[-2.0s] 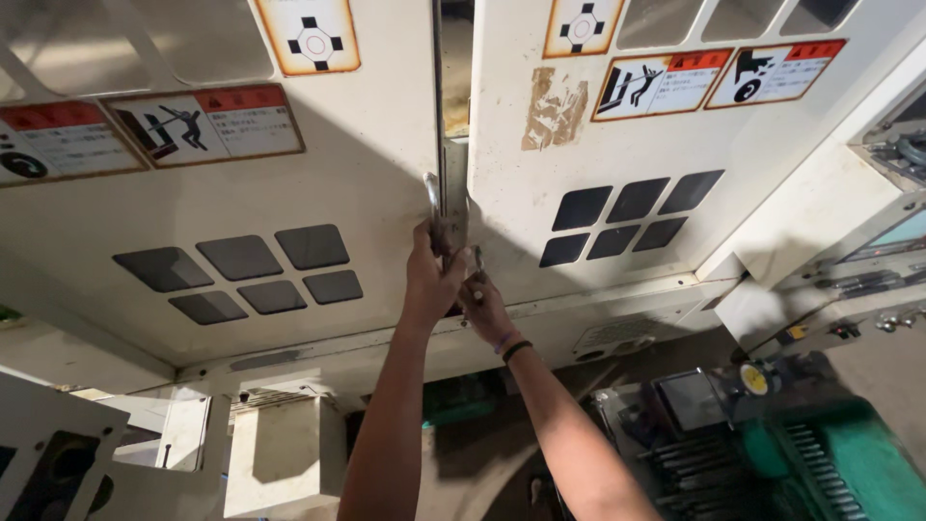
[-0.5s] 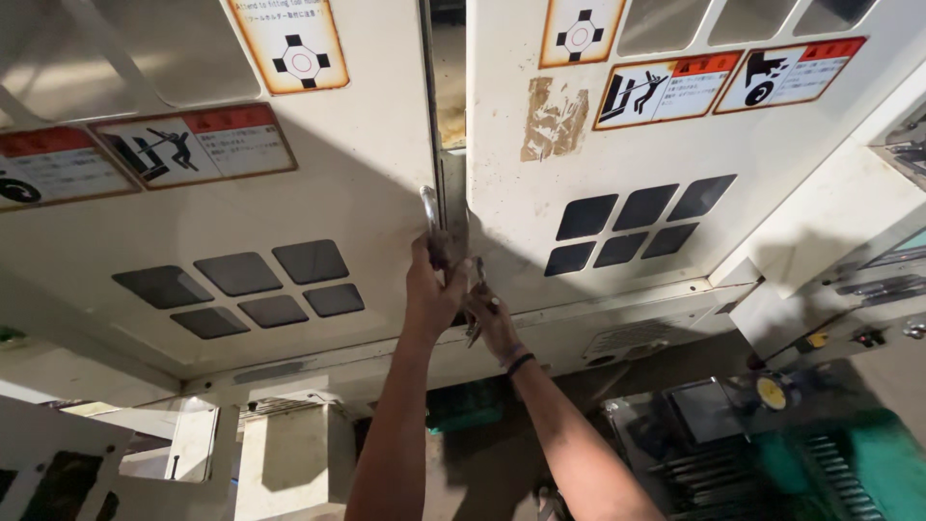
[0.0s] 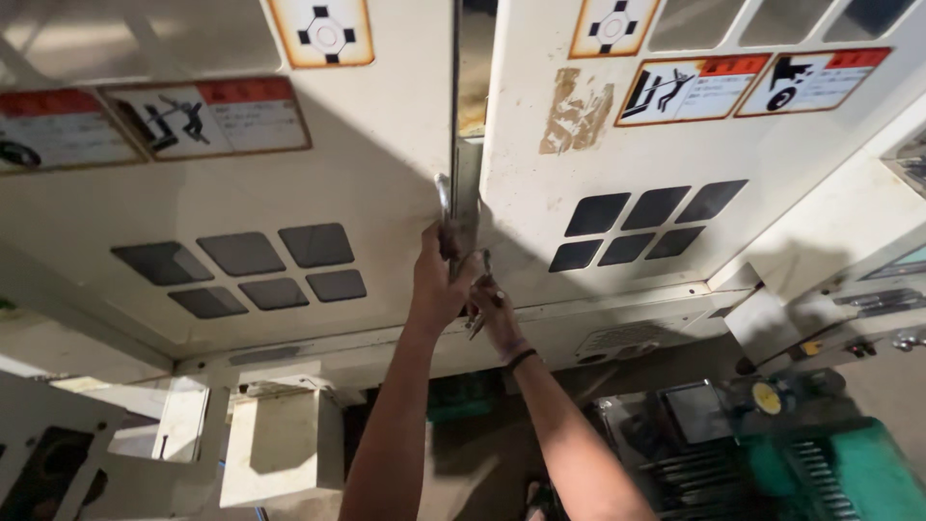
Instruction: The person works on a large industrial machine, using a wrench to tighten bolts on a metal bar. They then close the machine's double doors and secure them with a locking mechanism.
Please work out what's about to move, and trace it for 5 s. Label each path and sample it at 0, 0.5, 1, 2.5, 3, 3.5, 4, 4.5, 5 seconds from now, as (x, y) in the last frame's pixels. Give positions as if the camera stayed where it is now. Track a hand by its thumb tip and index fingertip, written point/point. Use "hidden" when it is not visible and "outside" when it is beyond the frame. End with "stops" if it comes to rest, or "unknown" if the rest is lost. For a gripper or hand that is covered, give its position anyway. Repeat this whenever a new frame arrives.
cream sliding machine door with chrome handle and warning labels (no tape residue): (246, 177) (240, 178) (243, 181) (226, 185) stops
left hand: (476, 254)/(448, 220) (470, 252)/(442, 217) (472, 249)/(451, 224) (473, 235)/(447, 241) stops

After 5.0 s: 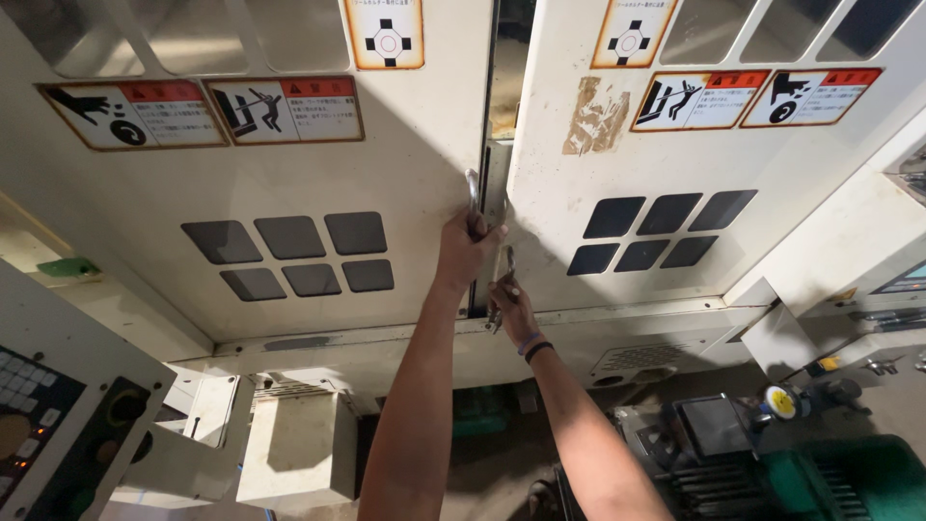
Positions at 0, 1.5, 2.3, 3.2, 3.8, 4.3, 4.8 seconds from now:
cream sliding machine door with chrome handle and warning labels (no tape residue): (292, 168) (293, 169) (291, 169) (292, 170) (269, 184) (242, 186) (239, 181)
left hand: (503, 229)/(480, 233) (501, 231)/(480, 234) (500, 230)/(480, 233) (502, 231)/(481, 234) (470, 237)/(447, 244) (441, 238)/(417, 249) (437, 240)/(415, 247)
right hand: (492, 283)/(499, 294) (491, 287)/(498, 291) (491, 285)/(497, 292) (491, 287)/(499, 293) (497, 295)/(500, 300) (499, 302)/(501, 306) (495, 306)/(496, 317)

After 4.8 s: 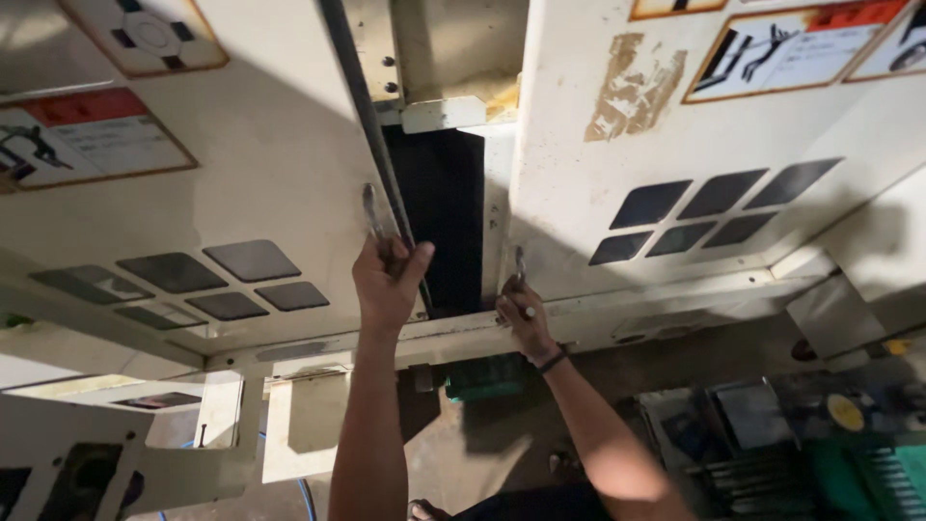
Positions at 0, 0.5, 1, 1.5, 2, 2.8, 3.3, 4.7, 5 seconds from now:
cream sliding machine door with chrome handle and warning labels (no tape residue): (162, 205) (154, 198) (157, 203) (153, 200) (149, 206) (155, 209) (149, 209) (140, 209) (140, 210)

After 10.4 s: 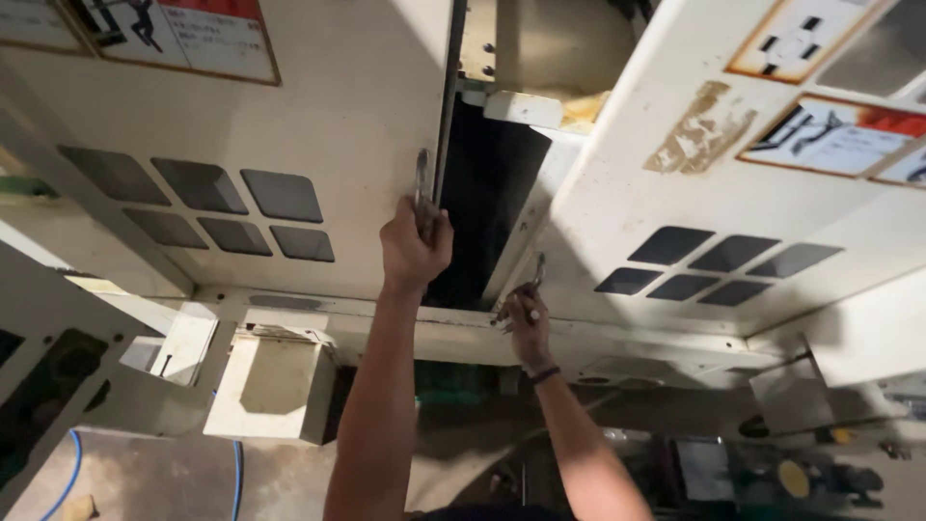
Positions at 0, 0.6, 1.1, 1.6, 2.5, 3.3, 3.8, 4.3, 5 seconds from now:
cream sliding machine door with chrome handle and warning labels (no tape residue): (210, 116) (70, 116) (37, 89) (28, 84) (28, 18) (89, 52) (117, 46) (121, 37) (115, 54)
thin metal rod: (521, 321) (502, 327) (447, 425) (398, 353) (326, 120) (369, 152) (365, 151) (381, 144) (354, 127)
left hand: (442, 212)/(428, 217) (306, 195)/(296, 199) (230, 176)/(219, 180) (221, 170)/(209, 176) (251, 174)/(238, 182) (262, 185)/(246, 185) (270, 180)/(254, 185) (279, 183)/(269, 180) (269, 167)/(248, 161)
right hand: (512, 298)/(509, 298) (500, 299)/(487, 293) (448, 379)/(442, 392) (390, 349)/(394, 335) (330, 120)/(323, 124) (391, 131)/(373, 127) (385, 131)/(373, 126) (370, 125)/(373, 127) (332, 120)/(334, 112)

